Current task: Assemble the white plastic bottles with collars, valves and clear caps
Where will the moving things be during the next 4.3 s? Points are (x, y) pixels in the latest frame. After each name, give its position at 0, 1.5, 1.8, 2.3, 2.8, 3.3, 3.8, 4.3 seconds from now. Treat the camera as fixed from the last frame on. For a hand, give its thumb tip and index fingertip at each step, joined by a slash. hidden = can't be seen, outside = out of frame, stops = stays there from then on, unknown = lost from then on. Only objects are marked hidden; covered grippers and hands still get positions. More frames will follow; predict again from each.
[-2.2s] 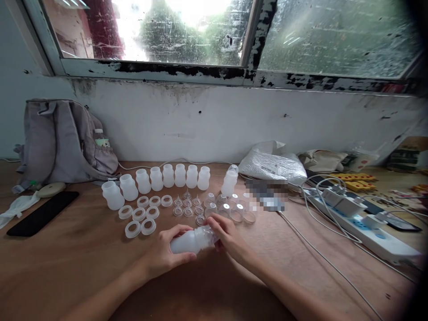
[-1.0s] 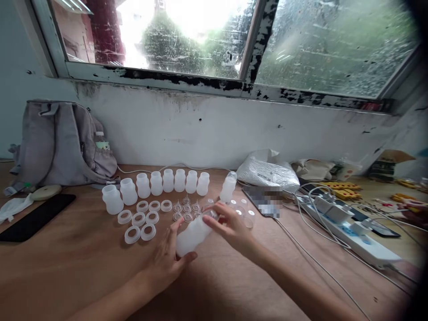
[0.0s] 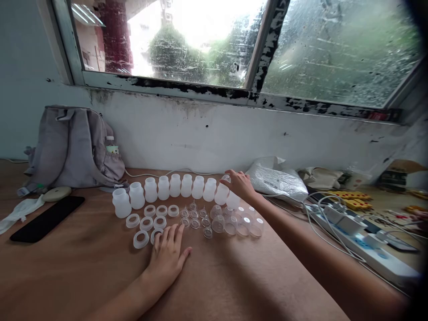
white collar ring: (156, 237) (193, 247) (201, 251) (198, 254) (199, 253) (206, 252) (207, 256) (208, 255)
clear silicone valve: (208, 233) hidden (201, 249) (199, 252) (195, 246) (204, 251) (203, 255) (201, 251)
left hand: (187, 245)/(185, 226) (198, 256)/(197, 236) (204, 264)/(203, 241) (204, 265)/(203, 246) (198, 241)/(199, 247) (206, 251)/(206, 247) (211, 266)/(209, 258) (204, 249)/(200, 242)
right hand: (222, 179)/(225, 174) (207, 256)/(203, 250) (213, 243)/(208, 241) (213, 241)/(208, 241) (214, 257)/(205, 243) (209, 250)/(211, 247) stops

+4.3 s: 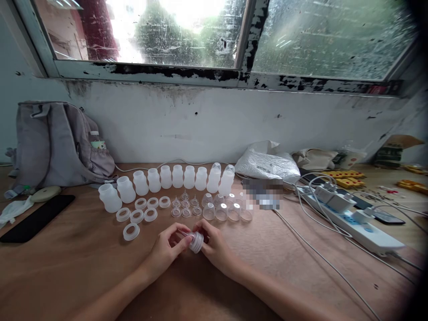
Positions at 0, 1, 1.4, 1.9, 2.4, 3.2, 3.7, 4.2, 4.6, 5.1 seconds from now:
white plastic bottle: (201, 179) (199, 176) (202, 220) (205, 223) (204, 229) (202, 235) stops
white collar ring: (197, 242) (174, 221) (177, 217) (182, 218) (186, 224) (185, 231) stops
clear silicone valve: (189, 238) (168, 221) (170, 218) (176, 218) (179, 223) stops
left hand: (191, 237)/(188, 230) (165, 211)/(166, 226) (169, 213)/(169, 224) (175, 219)/(175, 217) (177, 221)/(176, 225) (174, 222)/(169, 237) (176, 224)/(172, 238) (179, 227)/(177, 224) (181, 229)/(181, 223) (178, 225)/(176, 215)
right hand: (194, 237)/(196, 236) (204, 176)/(204, 175) (210, 214)/(209, 211) (201, 234)/(199, 214) (204, 235)/(196, 218) (202, 240)/(194, 223) (202, 242)/(194, 223) (202, 240)/(195, 219) (202, 242)/(194, 221) (199, 244)/(196, 223)

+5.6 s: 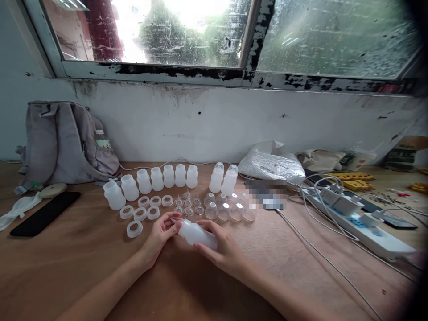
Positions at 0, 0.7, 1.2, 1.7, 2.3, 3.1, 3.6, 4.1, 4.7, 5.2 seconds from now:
white plastic bottle: (201, 236) (195, 231) (171, 228) (181, 235) (182, 239) (198, 186) (203, 179) stops
white collar ring: (185, 228) (189, 209) (175, 205) (196, 221) (198, 226) (206, 172) hidden hidden hidden hidden
white collar ring: (154, 213) (154, 213) (154, 213) (154, 213) (154, 213) (154, 213) (154, 213) (154, 214) (153, 214) (174, 219)
clear silicone valve: (180, 225) (187, 199) (177, 196) (202, 216) (205, 221) hidden hidden hidden hidden hidden
clear silicone valve: (199, 210) (199, 210) (199, 210) (199, 210) (199, 210) (199, 210) (199, 210) (199, 210) (198, 212) (181, 237)
clear bottle cap: (211, 211) (211, 211) (211, 210) (214, 206) (206, 221) (210, 166) (206, 165) stops
left hand: (181, 222)/(181, 216) (188, 230)/(192, 214) (175, 218)/(181, 216) (188, 231)/(187, 222) (191, 238)/(189, 232) (180, 228)/(184, 216) (175, 226)/(181, 222) (164, 216)/(164, 204) (159, 214)/(155, 212) (171, 227)/(172, 226)
right hand: (198, 246)/(196, 228) (204, 226)/(194, 218) (213, 211)/(213, 200) (222, 204)/(220, 202) (211, 219)/(206, 214) (208, 169)/(204, 163) (205, 165)/(203, 160) (205, 167)/(201, 161) (200, 212)/(199, 207) (190, 235)/(183, 227)

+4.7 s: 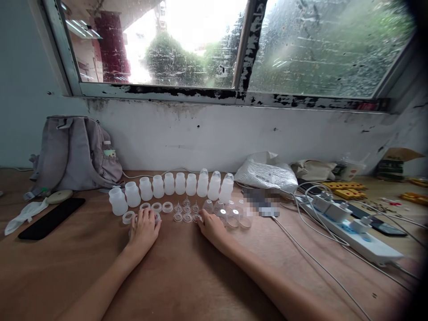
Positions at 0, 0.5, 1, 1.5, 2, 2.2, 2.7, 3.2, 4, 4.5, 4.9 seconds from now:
white plastic bottle: (191, 184) (191, 184) (191, 184) (191, 184) (191, 184) (191, 184) (191, 184) (191, 182) (204, 216) (195, 219) (195, 219)
white collar ring: (155, 219) (175, 223) (182, 239) (181, 236) (186, 235) (186, 236) (190, 230) (168, 211) (165, 202) (177, 211) (182, 218)
clear silicone valve: (197, 218) (182, 241) (182, 238) (181, 231) (184, 234) (183, 236) (186, 229) (177, 218) (164, 203) (173, 212) hidden
left hand: (160, 219)/(157, 218) (172, 230)/(173, 229) (184, 248)/(188, 226) (179, 227)/(180, 230) (181, 229)/(184, 230) (181, 237)/(186, 233) (183, 230)/(183, 225) (167, 212)/(167, 211) (158, 201)/(164, 206) (172, 206)/(174, 211) (180, 209)/(179, 215)
right hand: (199, 219)/(199, 214) (190, 239)/(183, 230) (196, 228)/(189, 223) (196, 233)/(188, 220) (190, 233)/(189, 230) (190, 234)/(191, 231) (191, 230)/(191, 224) (180, 200)/(180, 187) (202, 210)/(205, 202) (192, 231)/(197, 211) (196, 227)/(195, 214)

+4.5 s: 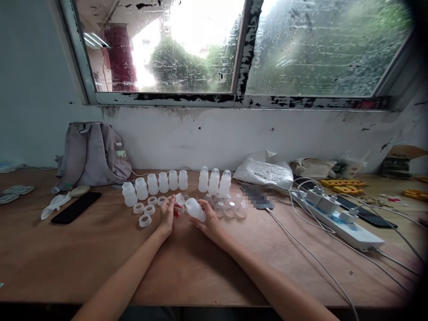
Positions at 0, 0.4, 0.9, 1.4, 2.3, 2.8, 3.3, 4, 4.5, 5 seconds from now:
white plastic bottle: (195, 210) (196, 209) (199, 208) (199, 209) (197, 217) (196, 218) (188, 222) (192, 222) (198, 222) (199, 223)
white collar ring: (180, 201) (184, 206) (187, 204) (187, 205) (187, 206) (188, 205) (183, 213) (187, 210) (198, 210) (199, 210)
clear silicone valve: (177, 202) hidden hidden hidden hidden hidden hidden (186, 209) (199, 202) (199, 204)
clear bottle cap: (219, 208) (219, 208) (219, 208) (219, 208) (219, 208) (219, 208) (219, 208) (218, 206) (210, 190) (199, 197)
left hand: (176, 196)/(177, 202) (182, 199)/(182, 204) (182, 200)/(182, 193) (184, 202)/(182, 196) (186, 201)/(193, 203) (185, 200)/(191, 203) (185, 205)/(186, 208) (197, 210)/(194, 207) (207, 227)/(204, 220) (209, 229)/(207, 222)
right hand: (193, 218)/(197, 201) (196, 214)/(195, 203) (196, 214)/(196, 201) (196, 212)/(195, 205) (194, 212)/(195, 211) (197, 208)/(194, 210) (186, 225)/(188, 210) (216, 198)/(217, 198) (216, 189)/(215, 184) (204, 198)/(203, 187)

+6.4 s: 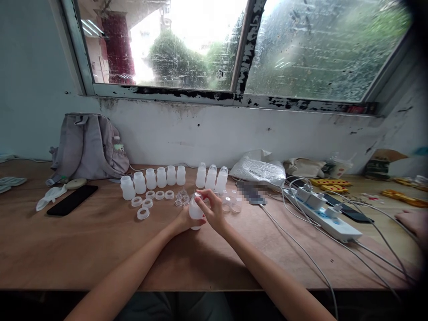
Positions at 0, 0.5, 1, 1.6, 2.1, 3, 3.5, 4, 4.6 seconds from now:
white plastic bottle: (196, 216) (196, 216) (192, 175) stops
white collar ring: (196, 202) (196, 203) hidden hidden (193, 167) stops
white collar ring: (143, 213) (143, 213) (156, 210) (171, 206) (184, 211) (185, 211) (183, 206) (191, 204) (190, 202)
clear silicone valve: hidden hidden (187, 203) (187, 203) (188, 201) (185, 212) (181, 204) (189, 206) (187, 203)
clear bottle cap: (197, 197) (197, 196) (193, 162) stops
left hand: (204, 220)/(204, 209) (187, 223)/(188, 213) (153, 207)/(148, 211) (171, 212)/(173, 211) (182, 217)/(186, 213) (185, 219)/(192, 209) (183, 200)/(183, 207) (186, 197)/(189, 202) (187, 208)/(193, 200)
right hand: (198, 199)/(197, 194) (197, 198)/(198, 194) (190, 163)/(190, 160) (192, 166)/(192, 160) (191, 201)/(191, 200) (193, 208)/(187, 205) (194, 212)/(188, 202) (192, 206)/(194, 204) (192, 204)/(194, 200)

